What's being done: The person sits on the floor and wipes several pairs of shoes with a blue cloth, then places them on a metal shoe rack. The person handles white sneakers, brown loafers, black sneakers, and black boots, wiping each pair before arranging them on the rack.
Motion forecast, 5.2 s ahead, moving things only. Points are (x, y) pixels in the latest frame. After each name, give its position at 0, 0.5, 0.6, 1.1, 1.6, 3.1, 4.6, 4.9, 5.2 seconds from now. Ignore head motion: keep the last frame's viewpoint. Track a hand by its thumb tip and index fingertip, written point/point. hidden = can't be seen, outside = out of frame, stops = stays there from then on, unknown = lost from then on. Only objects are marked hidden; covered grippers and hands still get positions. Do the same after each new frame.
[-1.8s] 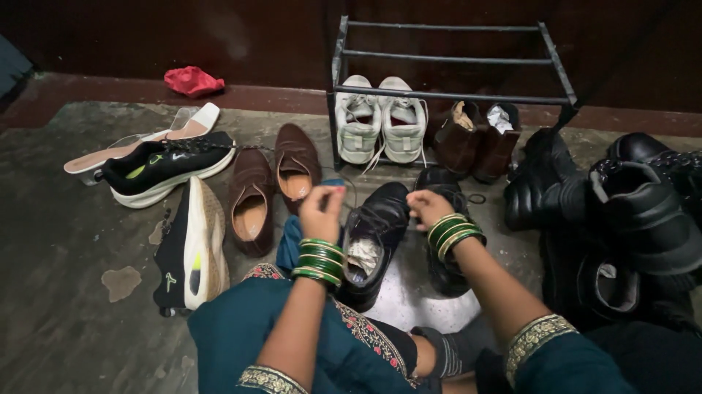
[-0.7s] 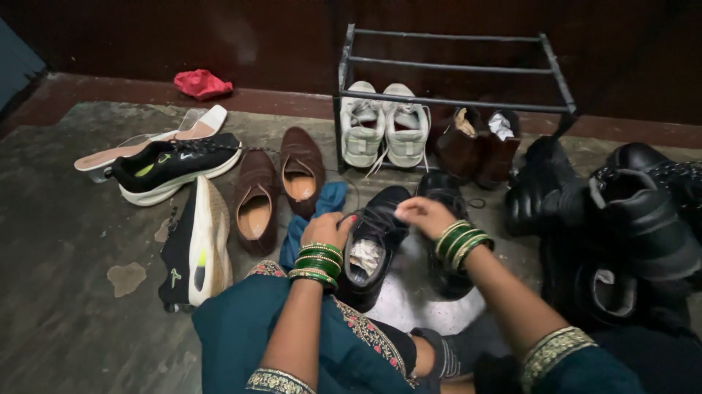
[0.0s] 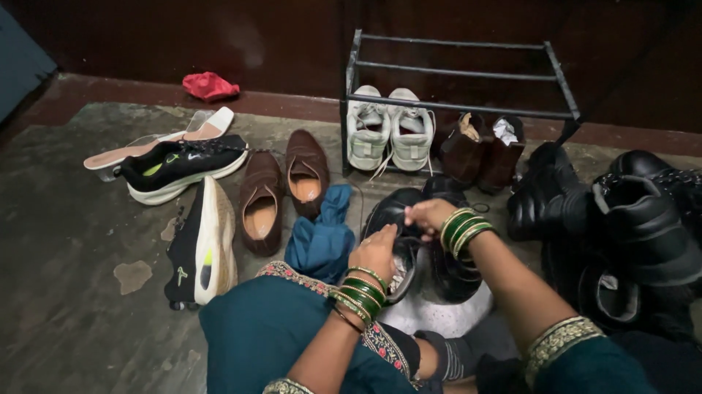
blue cloth: (324, 239) (324, 239) (324, 239) (324, 239) (324, 239) (434, 180) (430, 202) (427, 201) (408, 196)
black lace-up shoe with paper stuffing: (393, 241) (399, 241) (395, 241) (390, 253) (385, 275) (385, 275) (387, 257) stops
left hand: (386, 250)/(393, 223) (388, 241)/(394, 224) (380, 236)/(383, 221) (364, 228)/(364, 220) (408, 163)/(425, 169) (470, 205)/(450, 188) (410, 225)/(396, 203) (409, 240)/(402, 225) (405, 232)/(400, 223)
right hand: (407, 208)/(412, 223) (423, 182)/(423, 201) (424, 186)/(427, 204) (417, 199)/(419, 192) (399, 237)/(398, 227) (452, 207)/(454, 195) (440, 236)/(441, 214) (427, 240)/(429, 233) (405, 269)/(407, 263)

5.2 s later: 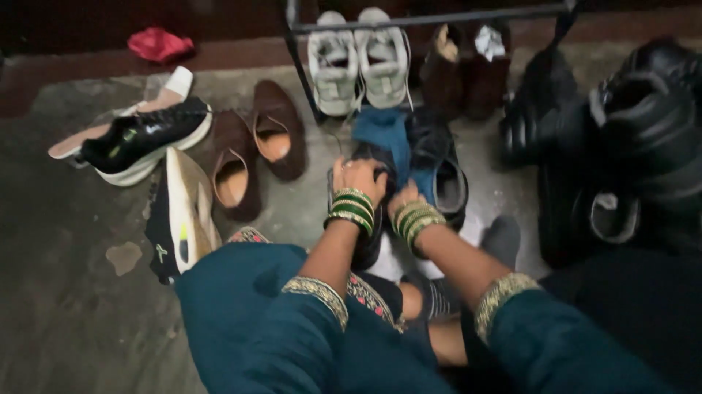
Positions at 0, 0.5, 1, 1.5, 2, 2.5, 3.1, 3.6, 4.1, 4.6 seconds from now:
blue cloth: (388, 137) (447, 164) (439, 146) (485, 143) (490, 159) stops
black lace-up shoe with paper stuffing: (367, 202) (371, 204) (367, 205) (374, 204) (377, 178) (384, 204) (332, 18) outside outside outside
black lace-up shoe: (439, 170) (439, 170) (439, 170) (439, 170) (447, 165) (444, 198) (413, 12) outside outside outside
left hand: (385, 176)/(379, 167) (388, 170)/(383, 156) (363, 188)/(343, 161) (370, 183)/(360, 170) (392, 233)/(377, 221) (406, 177)/(387, 173) (374, 6)/outside outside outside (351, 126)/(346, 93)
right hand: (394, 213)/(396, 207) (505, 156)/(511, 142) (432, 171)/(443, 162) (489, 159)/(500, 146) (434, 224)/(439, 201) (428, 196)/(435, 169) (398, 34)/(405, 4) outside outside (375, 134)/(374, 79)

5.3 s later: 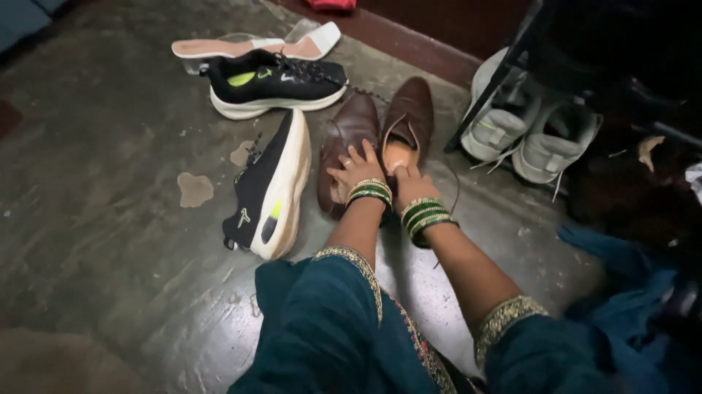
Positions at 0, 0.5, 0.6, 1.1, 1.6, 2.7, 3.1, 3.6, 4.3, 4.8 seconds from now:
blue cloth: (625, 295) (625, 295) (625, 295) (625, 295) (632, 305) (554, 318) (577, 252) (590, 251) (599, 271) (577, 250)
brown leather shoe: (349, 153) (371, 187) (378, 194) (472, 266) (506, 260) stops
brown leather shoe: (406, 134) (427, 175) (435, 183) (547, 297) (575, 317) (566, 308) (557, 302) (564, 309) (569, 338) (557, 325)
left hand: (381, 170)/(364, 142) (418, 224)/(387, 186) (427, 242)/(394, 199) (513, 326)/(508, 267) (553, 313)/(553, 264) (536, 344)/(533, 313) (547, 331)/(530, 321) (561, 338)/(549, 323) (566, 352)/(539, 333) (552, 336)/(541, 322)
right hand: (396, 195)/(396, 174) (421, 238)/(426, 226) (427, 253)/(434, 240) (482, 350)/(484, 336) (589, 324)/(612, 300) (590, 300)/(608, 283) (599, 258)/(604, 232) (559, 251)/(573, 226) (622, 293)/(604, 293) (533, 266)/(546, 246)

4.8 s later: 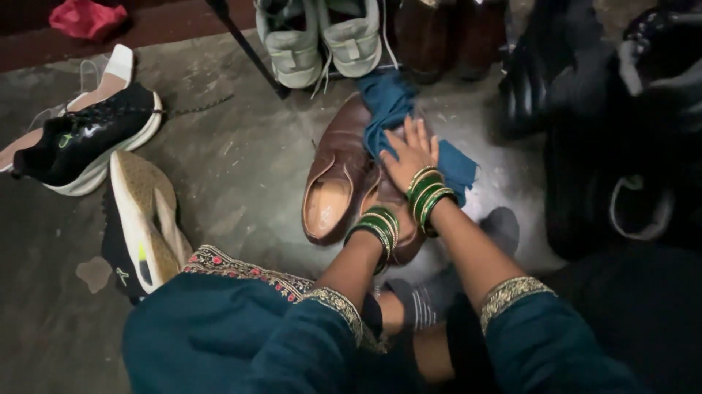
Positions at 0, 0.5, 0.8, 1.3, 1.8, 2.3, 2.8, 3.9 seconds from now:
blue cloth: (400, 120) (421, 122) (414, 135) (407, 150) (387, 119) (336, 155) (412, 131) (286, 133)
brown leather shoe: (338, 170) (338, 170) (338, 170) (339, 178) (337, 182) (368, 150) (347, 187) (306, 188)
left hand: (420, 203)/(417, 196) (419, 203)/(413, 198) (412, 210)/(410, 203) (358, 184)/(347, 177) (372, 188)/(358, 176) (366, 178)/(356, 166) (377, 228)/(358, 195) (257, 148)/(275, 138)
right hand: (383, 155)/(387, 131) (432, 157)/(436, 135) (435, 175)/(439, 162) (364, 129)/(366, 109) (338, 133)/(336, 113) (298, 195)/(316, 200) (420, 96)/(410, 101) (322, 208)/(261, 202)

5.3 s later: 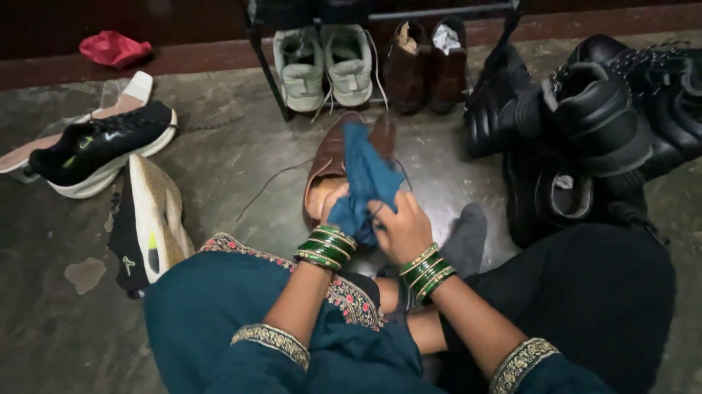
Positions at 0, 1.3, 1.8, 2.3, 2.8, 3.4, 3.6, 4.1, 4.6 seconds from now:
blue cloth: (365, 186) (432, 191) stops
brown leather shoe: (332, 170) (325, 177) (338, 198) (390, 87) (509, 17) (433, 2) outside outside outside
brown leather shoe: (384, 164) (386, 196) (388, 206) (529, 50) outside outside outside outside (483, 9)
left hand: (366, 195)/(370, 190) (360, 223)/(344, 215) (364, 217)/(339, 224) (432, 73)/(386, 53) (582, 20)/outside (460, 42)/(455, 28) (464, 20)/outside (438, 90)/(441, 23) (216, 215)/(181, 192)
right hand: (378, 223)/(372, 205) (363, 266)/(365, 232) (381, 255)/(376, 235) outside/(486, 18) outside (479, 62)/(478, 39) (476, 58)/(474, 30) (470, 49)/(473, 18) (395, 64)/outside

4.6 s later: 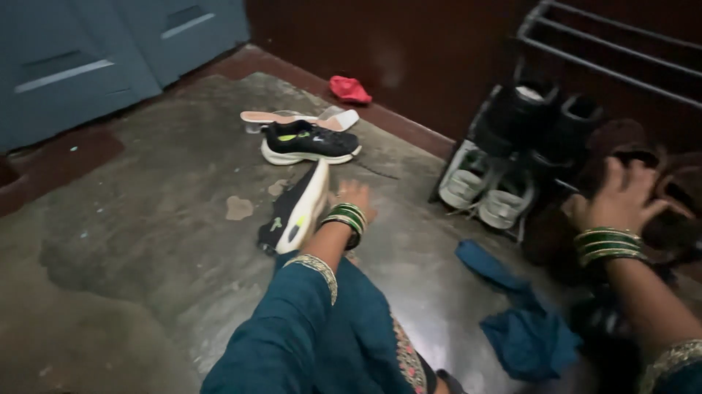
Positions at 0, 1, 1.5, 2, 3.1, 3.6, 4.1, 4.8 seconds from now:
blue cloth: (524, 328) (524, 328) (524, 328) (524, 328) (524, 280) (490, 255) (494, 243) (516, 311)
black sneaker with white sole: (310, 143) (314, 140) (310, 157) (360, 203) (437, 254) stops
black sneaker with white sole: (296, 210) (315, 225) (337, 232) (397, 247) (490, 303) (459, 316) (457, 321) (472, 305)
left hand: (374, 213)/(364, 186) (297, 152)/(294, 133) (302, 181)/(297, 176) (368, 236)/(363, 226) (511, 319)/(518, 283) (480, 281)/(463, 261) (469, 279)/(465, 252) (488, 281)/(474, 251)
right hand: (575, 201)/(618, 159) (292, 191)/(303, 177) (334, 201)/(346, 193) (396, 232)/(413, 235) (517, 309)/(521, 299) (478, 266)/(482, 246) (495, 263)/(502, 240) (515, 327)/(511, 337)

